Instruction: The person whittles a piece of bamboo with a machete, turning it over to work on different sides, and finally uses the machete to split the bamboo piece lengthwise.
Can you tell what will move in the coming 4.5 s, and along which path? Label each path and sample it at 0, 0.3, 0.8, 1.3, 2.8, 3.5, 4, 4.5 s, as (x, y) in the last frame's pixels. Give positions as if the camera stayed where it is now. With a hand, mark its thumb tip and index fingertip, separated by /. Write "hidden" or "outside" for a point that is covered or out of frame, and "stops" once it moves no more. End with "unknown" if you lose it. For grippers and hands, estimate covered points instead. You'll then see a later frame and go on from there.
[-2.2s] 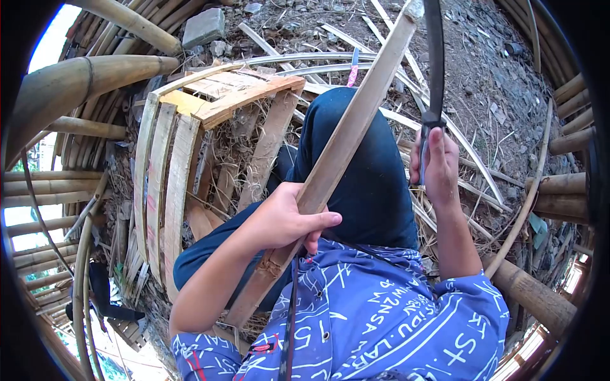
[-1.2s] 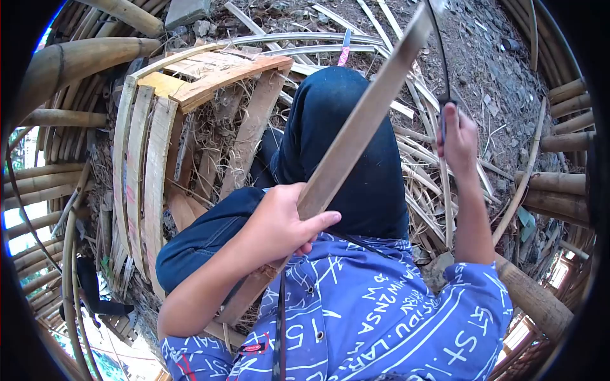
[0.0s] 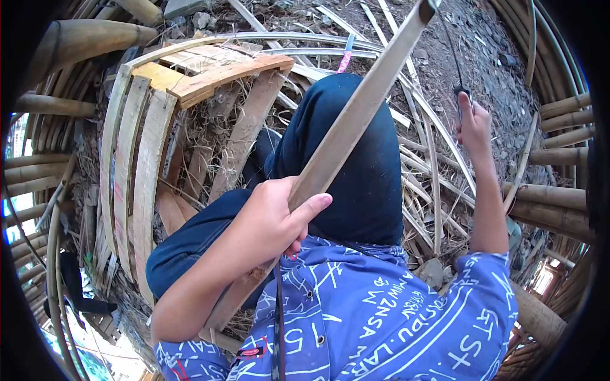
flat bamboo strip: (334, 152) (342, 143) (345, 148) (339, 160) (344, 51) outside outside outside
machete: (455, 62) (422, 73) (317, 72) (411, 45) outside hidden outside outside
left hand: (327, 194)/(313, 205) (339, 184)/(322, 200) (348, 183)/(330, 192) (335, 199)/(321, 205) (259, 259)/(257, 211) (218, 183)/(224, 199) (183, 139)/(191, 155) (176, 139)/(181, 154)
right hand: (460, 91)/(458, 116) (435, 120)/(428, 143) (396, 137)/(421, 143) (431, 88)/(442, 104) outside outside outside/(303, 15) (260, 16)/(288, 36)

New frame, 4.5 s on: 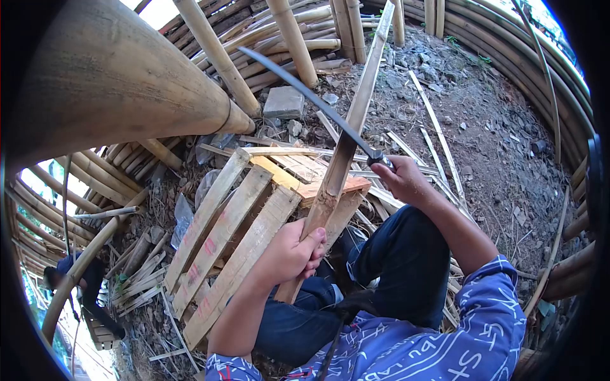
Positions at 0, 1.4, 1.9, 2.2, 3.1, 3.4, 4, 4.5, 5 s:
flat bamboo strip: (351, 133) (438, 170) (442, 190) (441, 196) (436, 208) (437, 208) (435, 213) (438, 211) (437, 218)
machete: (322, 107) (477, 118) (495, 157) (454, 169) (379, 189) (377, 188) (485, 170) (389, 191) (466, 217)
left hand: (324, 229)/(322, 238) (389, 250)/(386, 262) (396, 260)/(392, 269) (397, 261)/(392, 269) (396, 262)/(391, 264) (396, 262)/(391, 265) (388, 271)/(381, 274) (395, 271)/(388, 271) (392, 273)/(386, 271)
right hand: (373, 162)/(385, 176) (486, 167)/(478, 185) (506, 188)/(484, 213) (468, 223)/(459, 243) (429, 247)/(441, 244) (431, 247)/(446, 243) (486, 209)/(483, 225) (436, 246)/(450, 249) (464, 231)/(468, 247)

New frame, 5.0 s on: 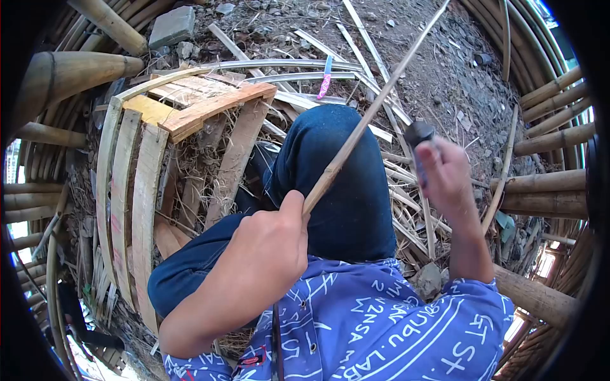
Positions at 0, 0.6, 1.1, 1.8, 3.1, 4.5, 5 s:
flat bamboo strip: (364, 124) (365, 128) (361, 123) (364, 121) (364, 127) (365, 133) (354, 142)
machete: (412, 122) (430, 66) (276, 120) (275, 111) (289, 120) (298, 118) (456, 94)
left hand: (304, 219)/(296, 215) (286, 236)/(277, 236) (322, 232)/(316, 240) (292, 224)/(269, 194) (330, 224)/(289, 192) (313, 223)/(286, 205) (306, 230)/(277, 213)
right hand: (412, 143)/(418, 164) (442, 107)/(445, 134) (366, 193)/(384, 199) (360, 193)/(378, 200) (367, 189)/(386, 192) (371, 181)/(396, 179) (456, 124)/(449, 144)

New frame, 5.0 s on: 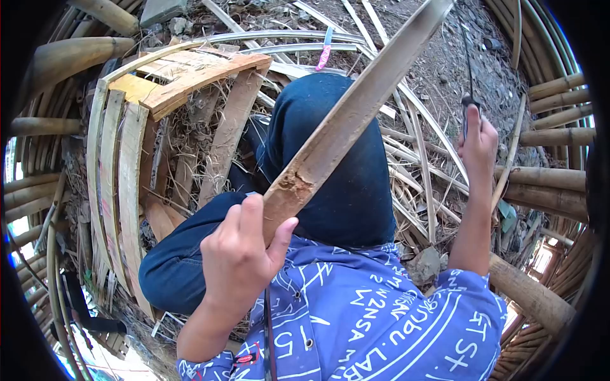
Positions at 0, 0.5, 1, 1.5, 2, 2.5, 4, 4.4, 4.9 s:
flat bamboo strip: (351, 116) (364, 108) (319, 137) (303, 124) (356, 15) hidden (555, 148) (475, 139) (283, 96)
machete: (469, 71) (391, 41) outside (349, 9) outside hidden (574, 175) (511, 123) (314, 95)
left hand: (293, 217)/(260, 197) (294, 207)/(257, 193) (195, 183)/(171, 159) (167, 106)/(153, 59) unknown
right hand: (468, 104)/(459, 126) (415, 101)/(418, 118) (442, 113)/(458, 122) (381, 151)/(385, 134) (404, 80)/(416, 71) unknown

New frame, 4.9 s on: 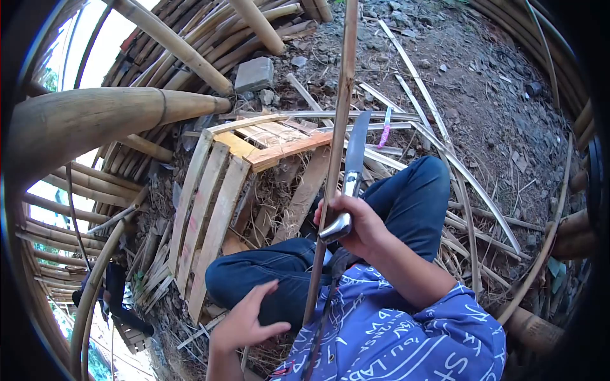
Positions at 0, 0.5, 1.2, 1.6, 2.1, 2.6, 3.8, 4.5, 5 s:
flat bamboo strip: (335, 167) (303, 169) (235, 183) (305, 220) (321, 228) (319, 214) (380, 203) (385, 201) (380, 209)
machete: (354, 167) (378, 145) (381, 126) (383, 122) (377, 132) (339, 130) (357, 170) (351, 152) (332, 163)
left hand: (291, 323)/(275, 282) (314, 252)/(311, 252) (251, 256)/(250, 249) (286, 297)/(286, 291) (321, 261)/(323, 259) (326, 242)/(320, 245) (375, 247)/(367, 237) (374, 242)/(365, 232) (364, 251)/(355, 246)
right hand: (333, 198)/(323, 201) (347, 190)/(350, 187) (352, 198)/(360, 189) (356, 195)/(356, 178) (355, 201)/(362, 190) (366, 210)/(377, 203) (433, 205)/(445, 204) (440, 176)/(450, 175) (419, 200)/(429, 197)

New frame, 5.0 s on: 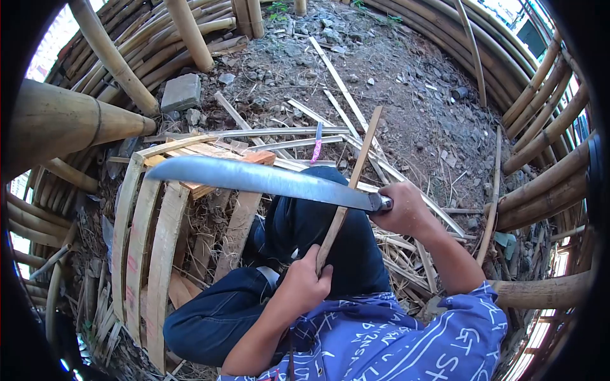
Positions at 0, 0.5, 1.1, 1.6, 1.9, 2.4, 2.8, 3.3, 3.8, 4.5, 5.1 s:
flat bamboo strip: (337, 221) (330, 225) (325, 238) (328, 236) (330, 236) (331, 230) (327, 236) (325, 233) (328, 246) (323, 248) (326, 237)
machete: (281, 181) (288, 162) (379, 102) (273, 188) (321, 94) (321, 100) (401, 66) (320, 116) (383, 87) (402, 100) (294, 166)
left hand: (329, 265)/(320, 262) (330, 276)/(323, 269) (324, 278)/(318, 278) (328, 260)/(326, 268) (328, 261)/(326, 269) (333, 255)/(332, 262) (327, 262)/(322, 271) (328, 259)/(326, 273) (321, 275)/(320, 282) (314, 280)/(313, 288) (327, 263)/(320, 276)
right hand: (375, 207)/(382, 203) (380, 170)/(386, 169) (395, 181)/(400, 186) (369, 200)/(377, 193) (386, 156)/(393, 156) (392, 139)/(396, 142) (416, 124)/(420, 131) (398, 187)/(404, 189) (414, 155)/(419, 161) (417, 145)/(422, 149) (376, 201)/(385, 199)

